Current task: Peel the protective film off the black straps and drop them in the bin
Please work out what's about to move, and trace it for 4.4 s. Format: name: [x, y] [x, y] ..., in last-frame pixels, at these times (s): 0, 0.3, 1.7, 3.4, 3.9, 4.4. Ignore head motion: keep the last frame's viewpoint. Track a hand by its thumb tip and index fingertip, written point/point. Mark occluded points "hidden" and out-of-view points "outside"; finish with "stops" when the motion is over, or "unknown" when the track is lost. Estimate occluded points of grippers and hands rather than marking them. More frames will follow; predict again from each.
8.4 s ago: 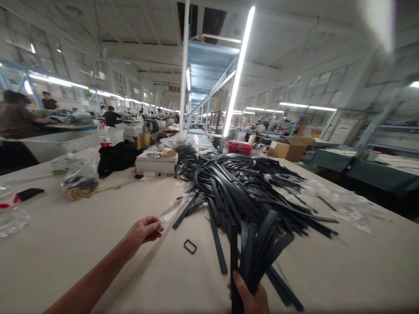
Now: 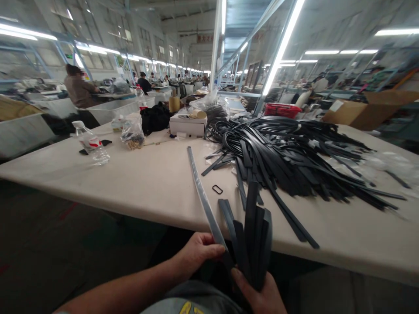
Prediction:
bundle of black straps: [251, 242] [292, 250] hidden hidden outside outside
clear film sleeve: [202, 192] [201, 193] [261, 235] outside hidden hidden
single black strap: [213, 222] [209, 222] [229, 242] outside hidden hidden
left hand: [228, 250]/[229, 253] [218, 236]/[218, 241] [244, 236]/[249, 244] [252, 266]/[253, 263] [241, 258]/[238, 254] [246, 295]/[246, 291]
right hand: [230, 268]/[232, 281] [250, 256]/[247, 253] unknown

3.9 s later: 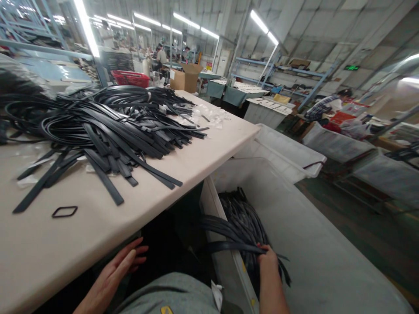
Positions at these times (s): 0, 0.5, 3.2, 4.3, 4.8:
bundle of black straps: [245, 242] [256, 242] hidden [83, 211] [148, 204]
clear film sleeve: hidden hidden outside [34, 204] [57, 218]
single black strap: hidden hidden hidden [46, 251] [115, 237]
left hand: [134, 247]/[141, 238] [149, 269]/[155, 259] outside [88, 262]/[100, 259] [95, 247]/[106, 253]

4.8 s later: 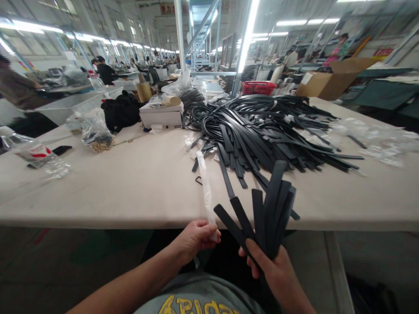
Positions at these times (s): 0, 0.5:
bundle of black straps: [270, 222] [277, 253]
single black strap: [232, 229] [242, 258]
left hand: [218, 224]/[218, 233] [226, 222]/[226, 226]
right hand: [246, 236]/[242, 252] [258, 274]/[264, 300]

